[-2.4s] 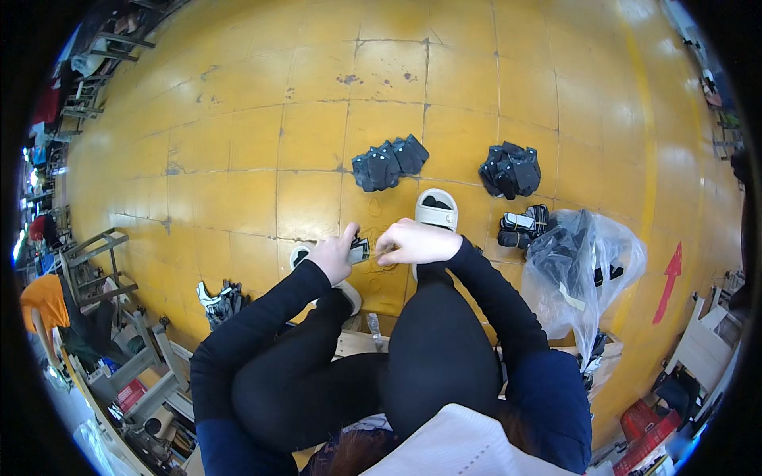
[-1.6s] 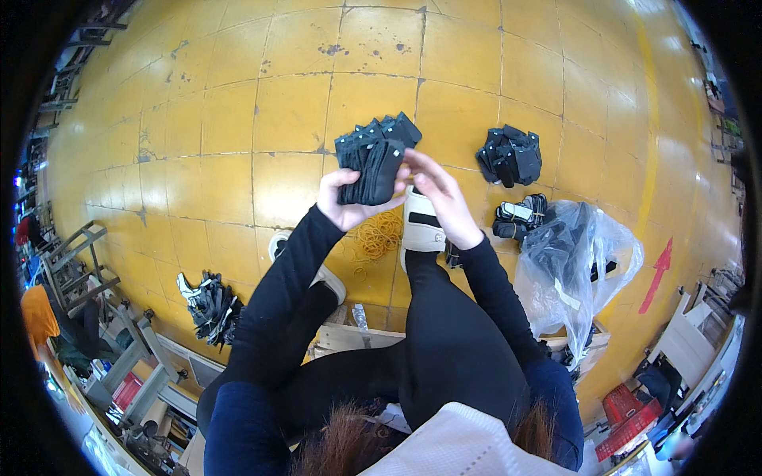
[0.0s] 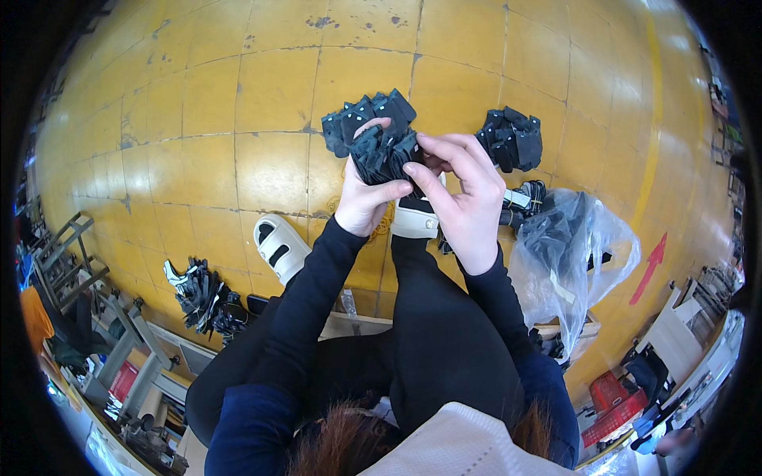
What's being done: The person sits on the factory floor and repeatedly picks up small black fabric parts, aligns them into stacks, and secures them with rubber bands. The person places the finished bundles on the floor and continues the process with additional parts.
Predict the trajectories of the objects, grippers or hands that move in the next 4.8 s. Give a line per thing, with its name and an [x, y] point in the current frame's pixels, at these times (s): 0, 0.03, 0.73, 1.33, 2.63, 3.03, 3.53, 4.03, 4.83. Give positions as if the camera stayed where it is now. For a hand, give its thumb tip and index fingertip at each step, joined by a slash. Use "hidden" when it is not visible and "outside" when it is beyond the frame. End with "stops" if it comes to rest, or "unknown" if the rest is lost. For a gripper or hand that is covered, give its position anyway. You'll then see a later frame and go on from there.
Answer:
thick stack of black fabric pieces: [383, 156] [383, 156] [373, 157] [379, 159] [383, 165] [385, 161] [376, 164] [391, 169] [346, 146]
black fabric piece with white backing: hidden hidden [420, 156] [426, 147] [488, 137] hidden hidden hidden hidden
black fabric piece with white backing: hidden hidden hidden hidden hidden hidden [416, 170] [452, 127] hidden
left hand: [411, 188]/[386, 123] [411, 188]/[385, 123] [407, 186]/[367, 123] [394, 177]/[374, 127] [384, 170]/[395, 150] [410, 182]/[383, 135] [395, 179]/[376, 137] [394, 172]/[399, 151] [351, 144]/[351, 123]
right hand: [415, 172]/[425, 142] [415, 171]/[425, 142] [424, 162]/[427, 139] [444, 139]/[448, 113] [484, 145]/[494, 126] [427, 177]/[430, 153] [425, 161]/[422, 147] [461, 138]/[452, 118] [389, 133]/[389, 123]

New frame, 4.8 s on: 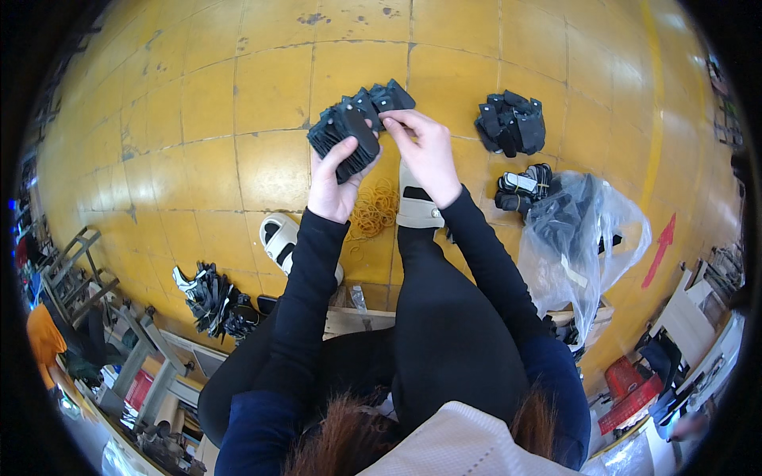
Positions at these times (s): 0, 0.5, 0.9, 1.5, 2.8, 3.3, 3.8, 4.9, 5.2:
thick stack of black fabric pieces: [345, 143] [360, 153] [356, 149] [352, 153] [361, 154] [361, 152] [357, 150] [367, 156] [364, 153]
small bunch of white-backed black fabric pieces: hidden [393, 134] [395, 129] [389, 135] [398, 131] [404, 128] [401, 137] [412, 134] [420, 131]
left hand: [350, 140]/[348, 119] [378, 163]/[352, 122] [382, 162]/[353, 120] [372, 158]/[348, 127] [370, 155]/[364, 127] [367, 151]/[367, 125] [377, 153]/[355, 124] [370, 154]/[378, 129] [383, 155]/[371, 125]
right hand: [388, 126]/[387, 117] [406, 139]/[401, 130] [396, 151]/[396, 134] [392, 152]/[394, 141] [391, 162]/[397, 140] [406, 150]/[407, 130] [390, 164]/[396, 143] [410, 149]/[412, 146] [403, 151]/[410, 139]

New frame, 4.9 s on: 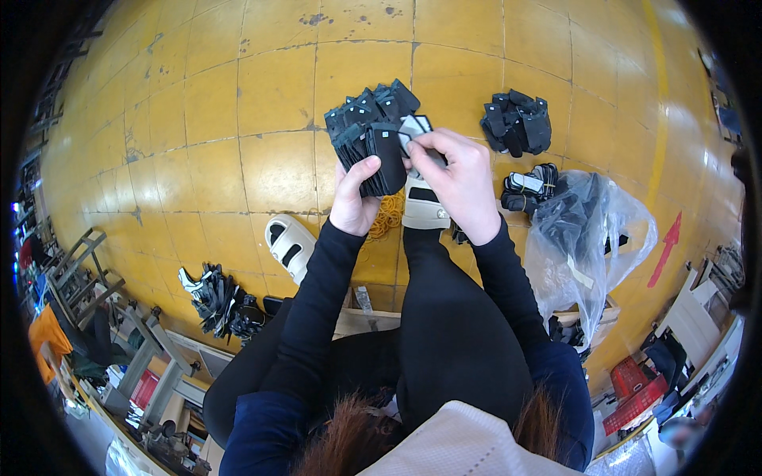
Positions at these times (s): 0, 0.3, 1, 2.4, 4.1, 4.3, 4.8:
small bunch of white-backed black fabric pieces: [417, 136] [425, 130] [417, 128] [421, 129] [486, 133] [480, 131] [480, 131]
left hand: [374, 156]/[383, 131] [388, 157]/[375, 127] [383, 171]/[363, 128] [391, 160]/[376, 127] [381, 159]/[386, 135] [382, 154]/[388, 133] [410, 174]/[386, 135]
right hand: [415, 150]/[417, 148] [408, 153]/[414, 141] [400, 164]/[404, 140] [410, 155]/[417, 138] [474, 141]/[486, 115] [464, 143]/[481, 117] [411, 163]/[419, 144]

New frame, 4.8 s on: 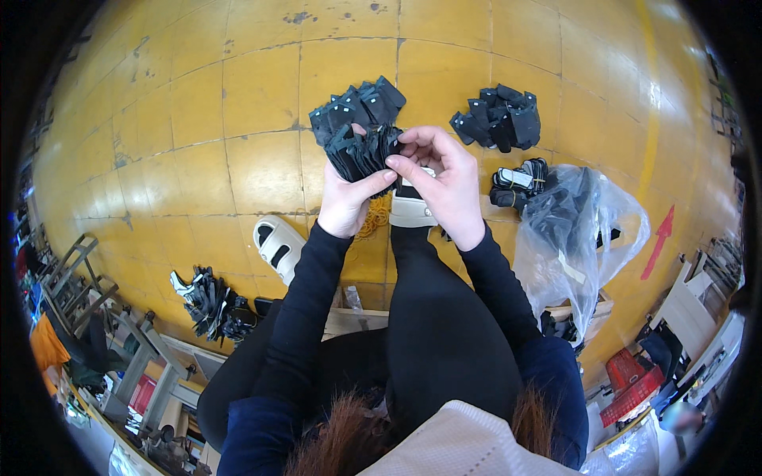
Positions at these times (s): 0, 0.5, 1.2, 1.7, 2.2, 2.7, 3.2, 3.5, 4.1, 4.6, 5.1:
thick stack of black fabric pieces: [362, 156] [358, 161] [358, 161] [366, 164] [356, 157] [352, 159] [354, 160] [354, 159] [352, 162] stops
small bunch of white-backed black fabric pieces: hidden hidden [405, 148] [404, 146] [400, 137] [398, 136] [399, 137] [397, 136] [394, 132] stops
left hand: [394, 173]/[369, 133] [383, 170]/[364, 131] [362, 161]/[375, 137] [361, 161]/[383, 141] [389, 177]/[363, 131] [387, 176]/[362, 133] [389, 177]/[362, 133] [385, 174]/[362, 133] [381, 175]/[359, 136] stops
right hand: [395, 161]/[403, 142] [397, 161]/[400, 148] [427, 146]/[432, 148] [418, 146]/[421, 142] [395, 166]/[400, 148] [401, 159]/[399, 147] [401, 160]/[402, 147] [404, 158]/[397, 142] [388, 159]/[395, 138] [399, 156]/[397, 142] [392, 155]/[398, 144]

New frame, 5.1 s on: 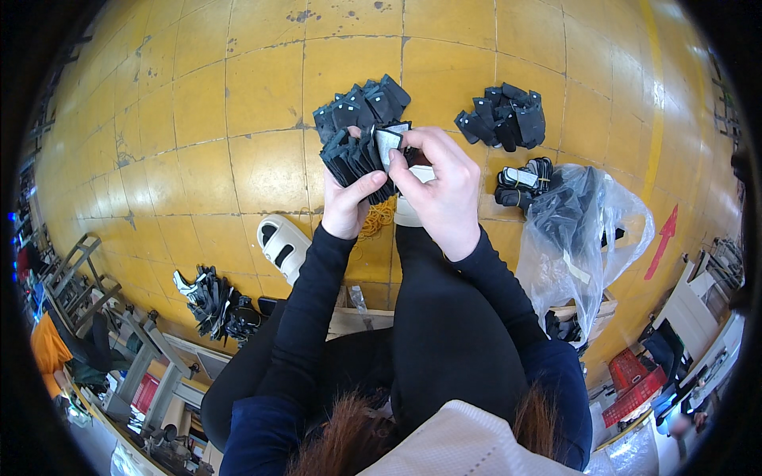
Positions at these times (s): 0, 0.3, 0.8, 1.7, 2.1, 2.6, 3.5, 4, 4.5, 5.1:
thick stack of black fabric pieces: [352, 161] [351, 159] [346, 156] [322, 152] [325, 144] [358, 150] [356, 153] stops
small bunch of white-backed black fabric pieces: [399, 129] [403, 128] [381, 140] [371, 124] [380, 105] hidden hidden hidden hidden hidden
small bunch of white-backed black fabric pieces: [388, 146] [396, 150] [435, 146] hidden hidden hidden hidden hidden hidden hidden
left hand: [384, 174]/[360, 133] [385, 176]/[360, 133] [351, 145]/[360, 133] [330, 144]/[338, 127] [327, 135]/[331, 121] [387, 164]/[371, 125] [388, 171]/[370, 129] [383, 170]/[370, 131] [388, 176]/[372, 129] [385, 176]/[376, 136]
right hand: [398, 154]/[404, 143] [397, 158]/[401, 147] [444, 146]/[453, 121] [395, 128]/[385, 121] [385, 111]/[389, 101] [379, 156]/[382, 129] [395, 156]/[389, 134] [398, 149]/[399, 139] stops

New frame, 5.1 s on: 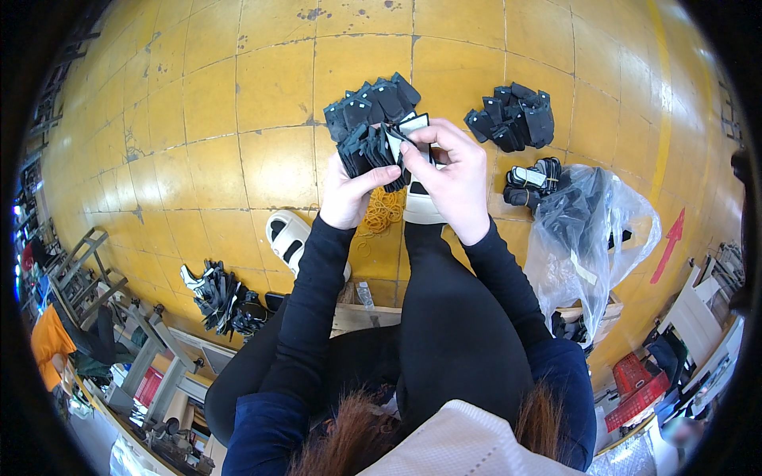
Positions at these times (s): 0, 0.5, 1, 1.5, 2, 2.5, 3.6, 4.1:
thick stack of black fabric pieces: [366, 152] [366, 148] [365, 152] [370, 151] [376, 150] [366, 153] [343, 139] [369, 153]
small bunch of white-backed black fabric pieces: [413, 136] [411, 138] [414, 138] [415, 137] [420, 137] [417, 137] [415, 102] [412, 132]
left hand: [395, 172]/[387, 133] [397, 171]/[383, 129] [395, 173]/[384, 132] [398, 174]/[386, 134] [401, 173]/[386, 135] [392, 177]/[381, 131] [367, 147]/[357, 114] [394, 165]/[388, 130]
right hand: [405, 150]/[408, 139] [396, 157]/[404, 142] [406, 154]/[410, 141] [403, 157]/[407, 140] [405, 156]/[412, 137] [398, 159]/[407, 137] [411, 116]/[409, 104] [416, 146]/[408, 131]

